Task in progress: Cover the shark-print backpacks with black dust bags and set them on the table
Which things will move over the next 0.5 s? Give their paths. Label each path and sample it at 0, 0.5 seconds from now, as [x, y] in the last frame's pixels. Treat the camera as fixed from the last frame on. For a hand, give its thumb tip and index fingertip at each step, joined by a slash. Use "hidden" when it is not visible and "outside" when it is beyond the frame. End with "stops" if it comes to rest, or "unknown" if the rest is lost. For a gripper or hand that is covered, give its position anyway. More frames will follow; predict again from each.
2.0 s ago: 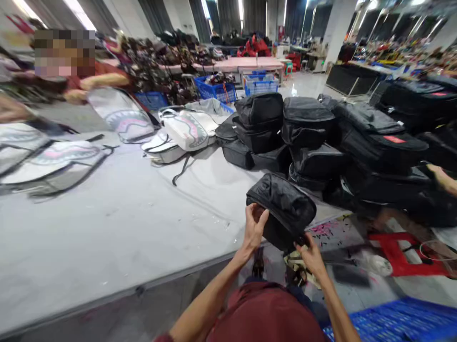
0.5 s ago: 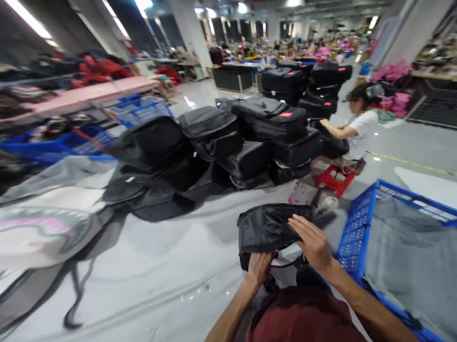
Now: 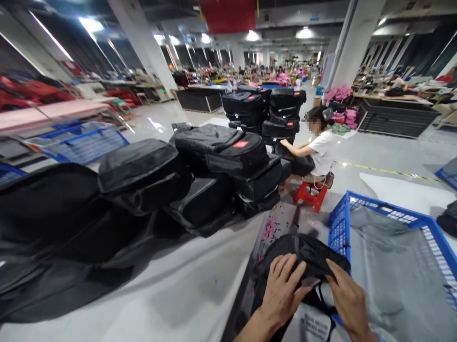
black and white backpack with black lining: [303, 280] [298, 232]
left hand: [303, 288]/[304, 265] [292, 229]/[292, 231]

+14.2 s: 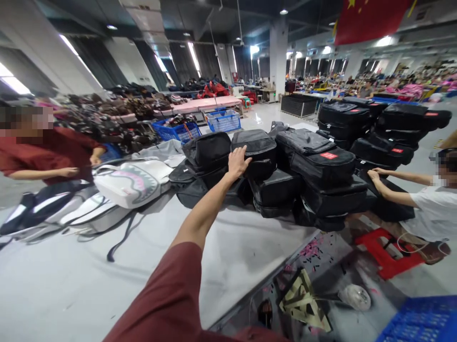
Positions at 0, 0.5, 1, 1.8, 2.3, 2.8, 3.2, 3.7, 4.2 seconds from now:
blue checkered shark backpack with black lining: [255, 153] [260, 181] [252, 275] [275, 274] [278, 268] [327, 340] [366, 333] [368, 275] [347, 285]
left hand: [250, 158]/[246, 150] [244, 190]/[242, 190] [275, 297]/[276, 294] [248, 317]/[246, 323] [265, 289]/[279, 276] unknown

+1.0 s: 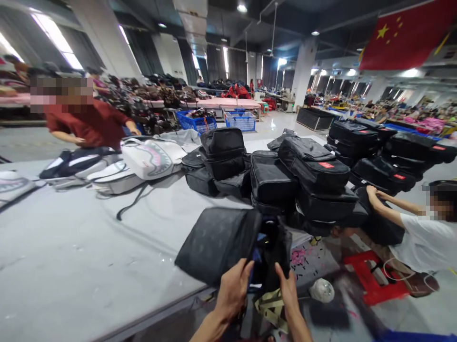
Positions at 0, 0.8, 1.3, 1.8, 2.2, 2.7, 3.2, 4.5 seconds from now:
blue checkered shark backpack with black lining: [236, 247] [256, 256] [259, 253] [287, 313] [324, 319] [340, 277] [318, 282] [314, 295]
left hand: [250, 266]/[252, 268] [225, 286]/[221, 295] [244, 272]/[260, 264] unknown

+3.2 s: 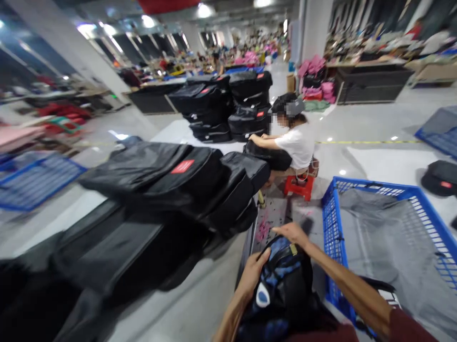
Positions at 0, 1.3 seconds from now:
blue checkered shark backpack with black lining: [280, 283] [286, 308]
left hand: [269, 248]/[271, 262] [260, 254]/[249, 267]
right hand: [273, 230]/[289, 237] [308, 255]/[309, 264]

